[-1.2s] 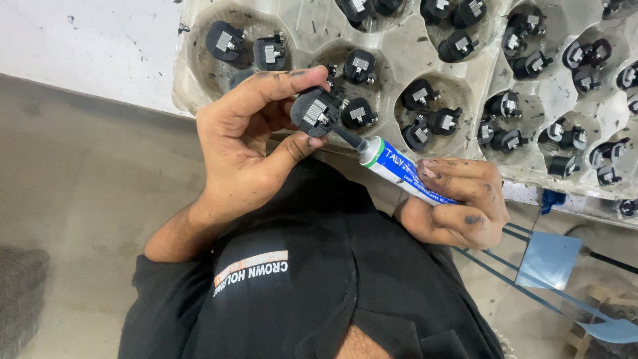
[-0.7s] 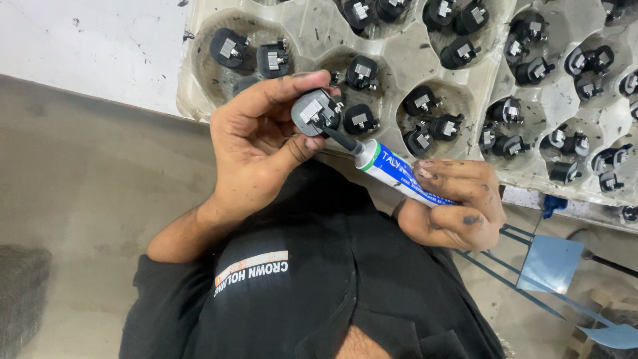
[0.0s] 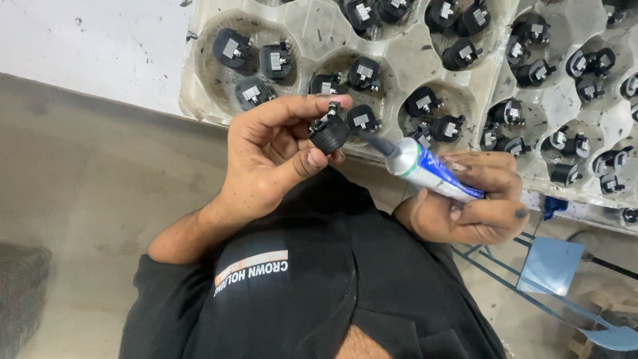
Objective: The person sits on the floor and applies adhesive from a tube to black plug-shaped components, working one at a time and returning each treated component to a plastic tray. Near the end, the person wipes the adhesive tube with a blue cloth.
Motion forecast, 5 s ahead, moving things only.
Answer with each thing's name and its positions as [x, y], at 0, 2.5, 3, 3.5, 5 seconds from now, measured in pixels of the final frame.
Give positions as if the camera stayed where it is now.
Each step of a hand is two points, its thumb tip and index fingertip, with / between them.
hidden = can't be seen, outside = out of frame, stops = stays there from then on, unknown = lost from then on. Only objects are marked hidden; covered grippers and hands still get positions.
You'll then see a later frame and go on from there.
blue and white adhesive tube: [427, 170] [446, 152] [443, 148] [480, 153] [394, 175]
black plug-shaped component: hidden hidden hidden outside [316, 123]
right hand: [462, 168]/[459, 200] [448, 160]/[469, 191] [441, 155]/[468, 190] [468, 166]/[496, 191] [441, 188]/[439, 211]

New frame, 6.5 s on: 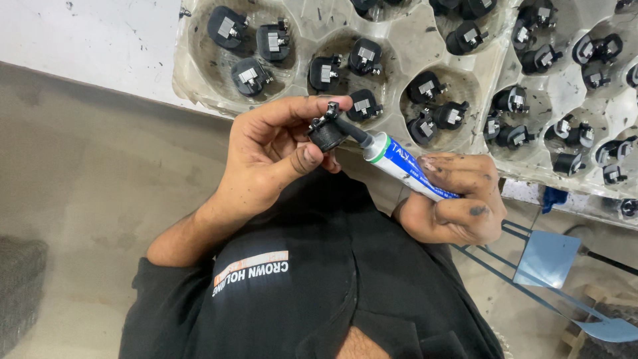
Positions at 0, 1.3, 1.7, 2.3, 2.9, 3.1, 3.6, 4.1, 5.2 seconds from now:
blue and white adhesive tube: [399, 164] [455, 162] [456, 168] [481, 162] [400, 161] stops
black plug-shaped component: hidden hidden hidden hidden [317, 105] [313, 105] [320, 113] [320, 114] [327, 134]
right hand: [447, 184]/[441, 194] [459, 164]/[475, 202] [456, 175]/[476, 206] [473, 166]/[496, 196] [424, 158]/[446, 191] [428, 163]/[437, 196] [445, 184]/[436, 192] [446, 191]/[439, 200] [431, 181]/[439, 201]

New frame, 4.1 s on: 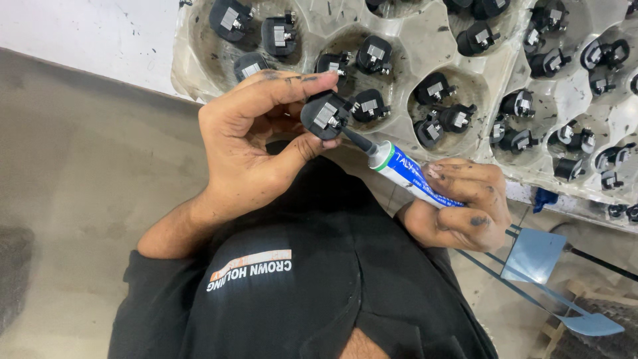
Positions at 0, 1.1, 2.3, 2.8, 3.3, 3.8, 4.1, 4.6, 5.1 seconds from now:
blue and white adhesive tube: [403, 171] [403, 166] [459, 186] [457, 192] [438, 238] [492, 326] [504, 323] [545, 292] [592, 259]
black plug-shaped component: [326, 115] [332, 135] hidden hidden hidden hidden hidden hidden hidden
blue cloth: [543, 198] [543, 198] [543, 198] [543, 198] [543, 198] [543, 198] [543, 198] [543, 198] [559, 183]
left hand: [328, 131]/[324, 86] [322, 160]/[329, 113] unknown
right hand: [450, 196]/[441, 204] [435, 185]/[442, 205] [459, 194]/[485, 223] [456, 200]/[478, 233] [439, 247]/[444, 282] [490, 329]/[483, 358] [500, 325]/[499, 354] [539, 296]/[543, 321] [588, 263]/[597, 286]

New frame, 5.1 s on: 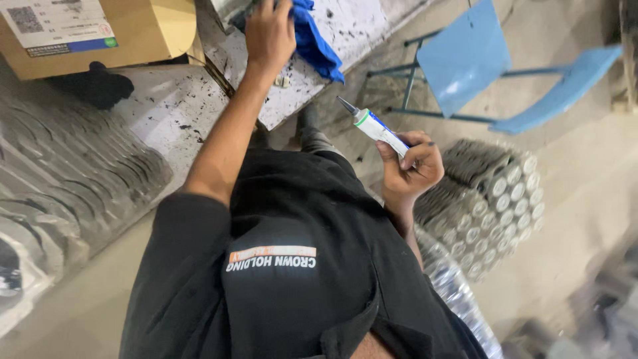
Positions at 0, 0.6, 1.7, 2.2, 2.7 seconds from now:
blue and white adhesive tube: [379, 132] [293, 55] [254, 74] [252, 90] [251, 93]
blue cloth: [315, 42] [262, 46] [233, 60] [226, 67] [228, 68]
left hand: [294, 1]/outside [239, 75]/[239, 64] [199, 95]/[201, 77] [180, 103]/[184, 89] [212, 104]/[179, 87]
right hand: [379, 140]/[406, 160] [307, 62]/[337, 51] [262, 80]/[274, 63] [263, 96]/[269, 73] [260, 99]/[268, 79]

